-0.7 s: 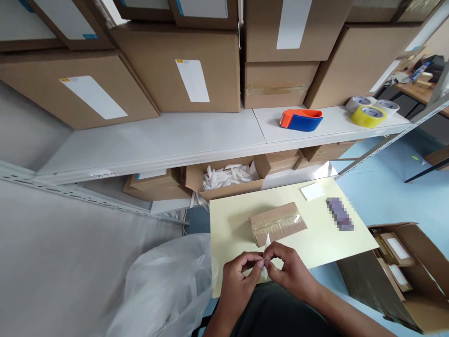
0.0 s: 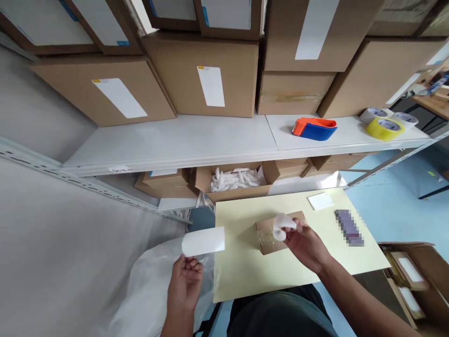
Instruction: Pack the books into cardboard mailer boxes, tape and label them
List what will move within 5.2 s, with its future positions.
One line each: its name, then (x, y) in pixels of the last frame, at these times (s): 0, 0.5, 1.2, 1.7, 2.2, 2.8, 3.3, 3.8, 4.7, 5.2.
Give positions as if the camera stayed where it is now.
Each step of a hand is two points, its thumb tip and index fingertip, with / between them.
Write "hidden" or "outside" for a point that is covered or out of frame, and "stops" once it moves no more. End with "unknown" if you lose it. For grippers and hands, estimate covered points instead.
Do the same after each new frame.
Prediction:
small taped cardboard box: (279, 233) (279, 233) (279, 233) (279, 233) (279, 233) (279, 233) (279, 233) (279, 233) (274, 223) (294, 229)
white shipping label: (203, 242) (204, 264) (284, 253) (289, 234) (287, 230) (284, 229) (284, 227) (281, 224) (281, 224) (299, 235)
left hand: (189, 253)/(186, 258) (196, 272)/(195, 281) (283, 271)/(281, 257) (279, 235)/(269, 232) (277, 231)/(270, 229) (274, 234)/(269, 227) (278, 242)/(280, 224) (285, 249)/(292, 229) (277, 232)/(262, 216) unknown

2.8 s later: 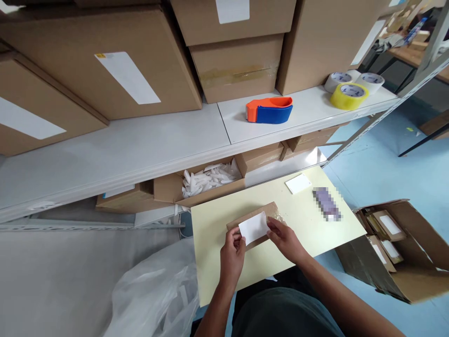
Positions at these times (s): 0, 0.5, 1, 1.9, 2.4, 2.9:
small taped cardboard box: (255, 226) (255, 226) (255, 226) (248, 222) (265, 225) (409, 256)
white shipping label: (254, 228) (254, 226) (253, 223) (253, 222) (268, 233) (423, 267)
left hand: (243, 236)/(240, 229) (249, 243)/(249, 224) (259, 246)/(263, 227) (248, 232)/(233, 217) unknown
right hand: (269, 231)/(265, 219) (256, 252)/(251, 233) (271, 241)/(261, 223) (267, 233)/(273, 205) (271, 253)/(284, 219) outside

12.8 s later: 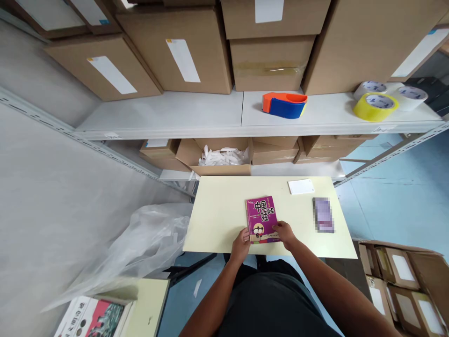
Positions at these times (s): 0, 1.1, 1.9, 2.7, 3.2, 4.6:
purple book: (262, 219) (247, 220) (263, 222) (240, 214) (249, 214) (219, 195)
left hand: (248, 241)/(249, 227) (244, 228)/(238, 218) (254, 231)/(251, 219) (231, 223)/(227, 219) (237, 227)/(235, 218) (223, 216)/(220, 202)
right hand: (270, 224)/(271, 224) (265, 229)/(264, 227) (272, 229)/(271, 230) (260, 234)/(258, 231) unknown

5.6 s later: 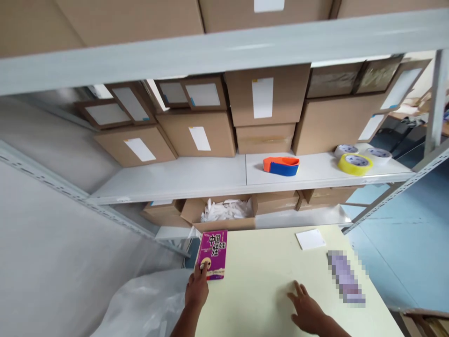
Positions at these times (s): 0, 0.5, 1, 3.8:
orange and blue tape dispenser: (281, 167) (277, 166) (306, 257) (322, 278)
right hand: (296, 324)/(286, 298) (284, 165)/(283, 155) (317, 271)/(315, 268) outside

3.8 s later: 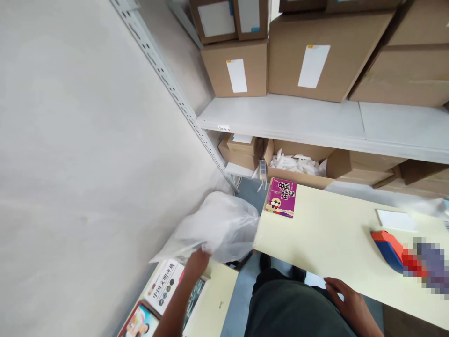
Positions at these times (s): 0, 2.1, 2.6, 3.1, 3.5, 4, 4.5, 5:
translucent white wrapping sheet: hidden (326, 247) (323, 251) (337, 251) (337, 257) (332, 241) (329, 248) (324, 244)
right hand: (327, 284)/(323, 282) (367, 263)/(371, 261) (369, 261)/(367, 259) (378, 266)/(377, 261) (368, 270)/(367, 265) (390, 266)/(379, 263) (356, 272)/(346, 261) (349, 260)/(341, 250)

